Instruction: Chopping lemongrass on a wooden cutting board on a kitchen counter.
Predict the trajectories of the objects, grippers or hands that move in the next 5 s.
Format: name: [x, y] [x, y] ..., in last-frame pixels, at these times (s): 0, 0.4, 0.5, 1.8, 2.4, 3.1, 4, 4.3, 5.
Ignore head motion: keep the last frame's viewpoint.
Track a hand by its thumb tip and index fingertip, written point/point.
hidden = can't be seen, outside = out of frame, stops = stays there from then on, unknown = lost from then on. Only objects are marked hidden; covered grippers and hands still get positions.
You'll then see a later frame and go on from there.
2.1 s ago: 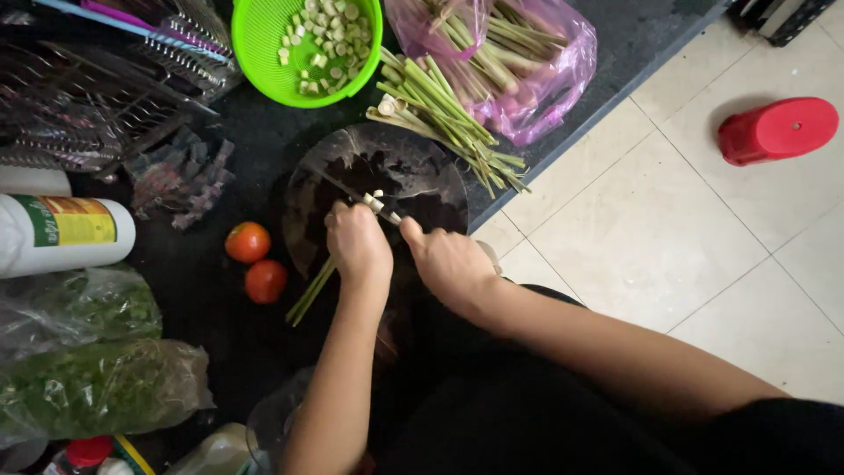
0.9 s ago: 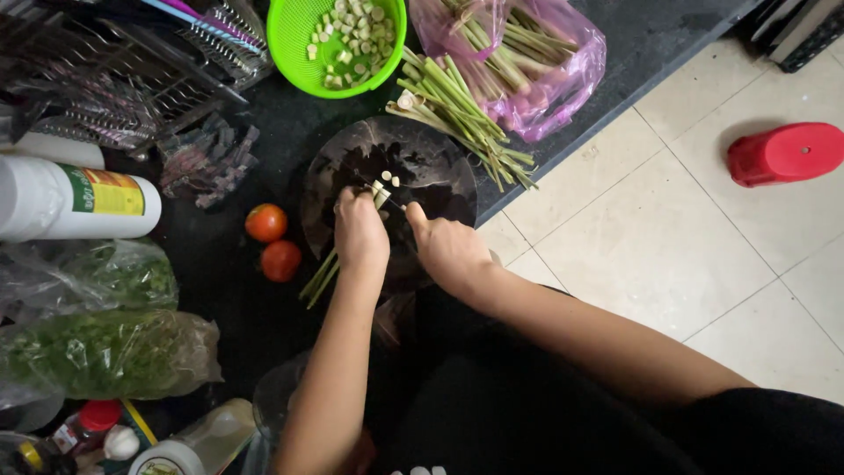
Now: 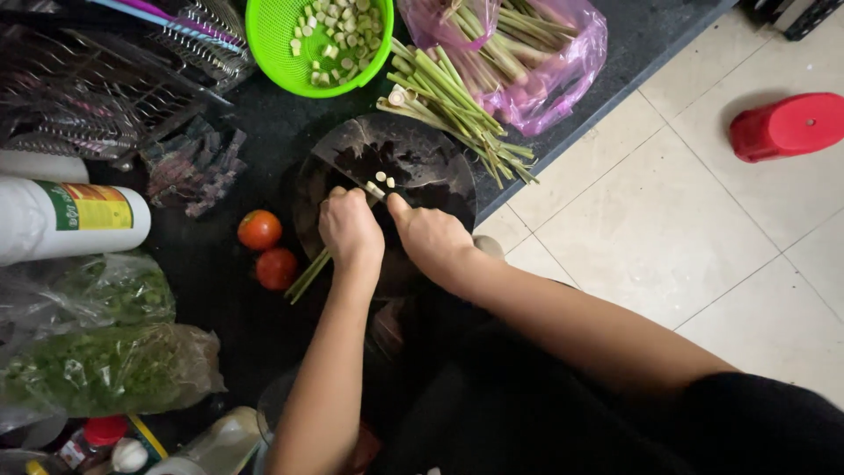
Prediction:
kitchen knife: [359, 182] [370, 175] [373, 182] [371, 176] [374, 197] [349, 184] [349, 195] [342, 184] [374, 203]
left hand: [356, 201]/[358, 206] [354, 201]/[359, 205] [351, 197]/[357, 204] [361, 220]/[344, 200] [344, 202]/[347, 206] [349, 209]/[351, 214] [347, 209]/[349, 213] [353, 209]/[354, 212] [356, 215]/[356, 212]
right hand: [408, 224]/[404, 211] [412, 213]/[409, 197] [416, 218]/[412, 204] [413, 217]/[418, 205] [423, 234]/[413, 209] [394, 214]/[386, 197] [403, 229]/[400, 218] [394, 222]/[390, 210] [414, 230]/[412, 216]

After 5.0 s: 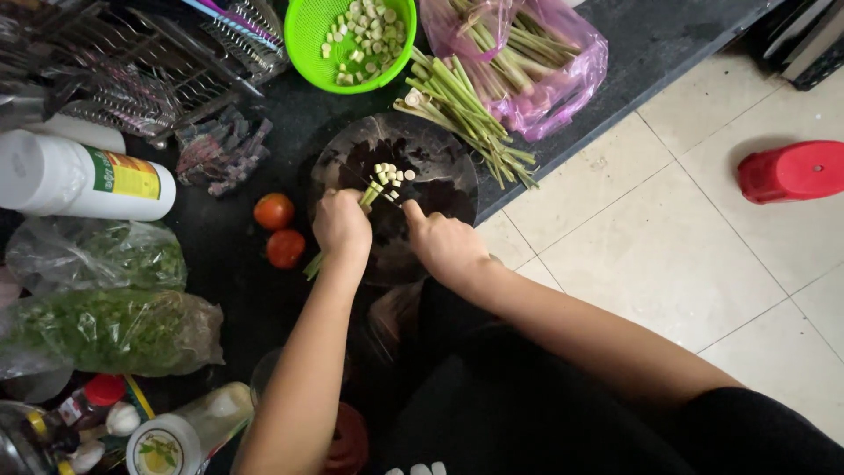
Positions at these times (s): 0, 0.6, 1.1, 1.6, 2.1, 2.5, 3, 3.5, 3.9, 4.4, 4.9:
kitchen knife: [380, 194] [384, 193] [356, 175] [376, 199] [363, 189] [351, 174] [356, 185] [356, 188] [346, 182] [385, 193] [403, 197]
small bunch of lemongrass stalks: [340, 234] [340, 237] [341, 240] [341, 237] [342, 242] [341, 242] [337, 235] [335, 238] [339, 229] [345, 209] [318, 208]
left hand: [363, 206]/[362, 203] [362, 207]/[361, 212] [357, 196]/[359, 201] [351, 196]/[357, 201] [356, 201]/[359, 203] [357, 197]/[360, 201] [362, 207]/[355, 205] [346, 204]/[351, 205] [354, 203]/[357, 206] [367, 216]/[349, 199] [330, 187]/[322, 177]
right hand: [416, 223]/[415, 210] [427, 227]/[422, 214] [397, 207]/[388, 184] [416, 231]/[410, 216] [410, 228]/[403, 208] [402, 221]/[393, 199] [400, 224]/[408, 213] [406, 231]/[408, 208] [393, 214]/[392, 199] [412, 224]/[426, 214] [421, 226]/[435, 219]

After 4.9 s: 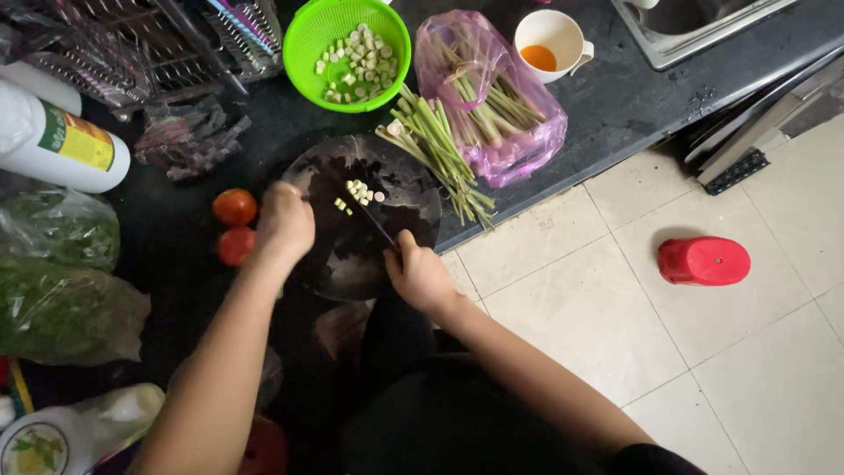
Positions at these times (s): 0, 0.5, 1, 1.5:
kitchen knife: [374, 222] [379, 248] [374, 239] [372, 236]
small bunch of lemongrass stalks: [285, 218] [453, 137] [476, 134] [476, 134]
left hand: [300, 201]/[294, 190] [425, 92]/[425, 92] [358, 186]/[359, 188] [371, 207]/[366, 205]

